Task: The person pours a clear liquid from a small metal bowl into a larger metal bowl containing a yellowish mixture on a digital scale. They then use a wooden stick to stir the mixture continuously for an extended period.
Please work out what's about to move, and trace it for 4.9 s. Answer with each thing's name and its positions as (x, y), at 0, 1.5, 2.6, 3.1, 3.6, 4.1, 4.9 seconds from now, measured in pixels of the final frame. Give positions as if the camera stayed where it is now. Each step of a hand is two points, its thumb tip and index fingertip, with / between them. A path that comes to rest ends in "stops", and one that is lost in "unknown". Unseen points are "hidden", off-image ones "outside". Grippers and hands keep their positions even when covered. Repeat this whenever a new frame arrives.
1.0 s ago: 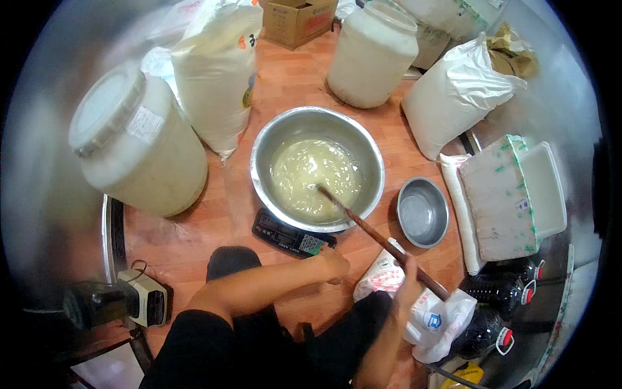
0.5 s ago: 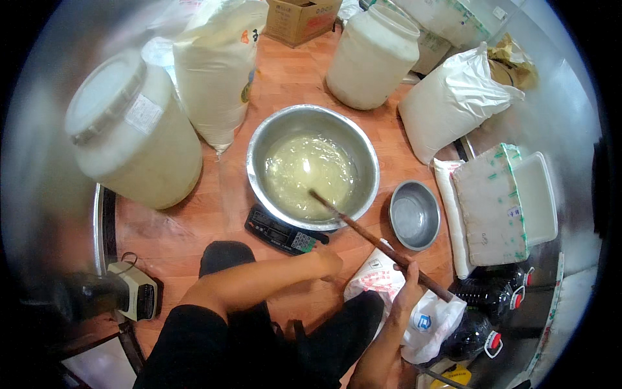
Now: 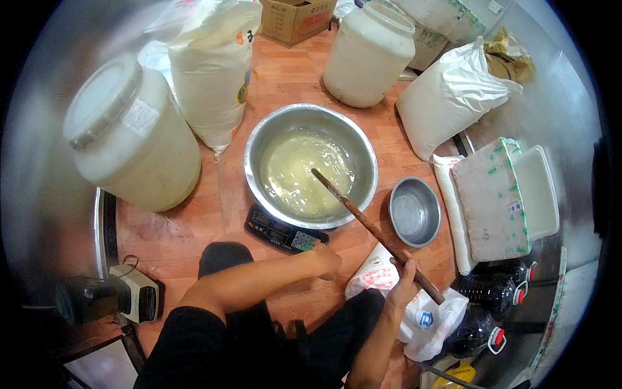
right hand: (413, 261)/(407, 253) (376, 256)/(376, 250) (372, 255)/(371, 249) stops

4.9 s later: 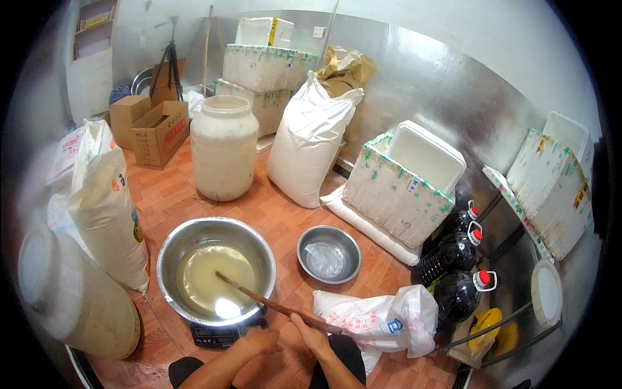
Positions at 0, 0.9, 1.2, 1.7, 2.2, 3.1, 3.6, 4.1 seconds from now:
long brown wooden stirring stick: (278, 306) (279, 307) (278, 307) (275, 309) (275, 300) (202, 346) stops
left hand: (281, 352)/(272, 338) (282, 352)/(272, 339) (282, 352)/(271, 337) (281, 348)/(274, 333) (280, 343)/(275, 326) outside unknown
right hand: (294, 316)/(291, 311) (294, 316)/(292, 311) (293, 317)/(291, 311) (285, 316)/(282, 310) (292, 313)/(288, 312) outside unknown

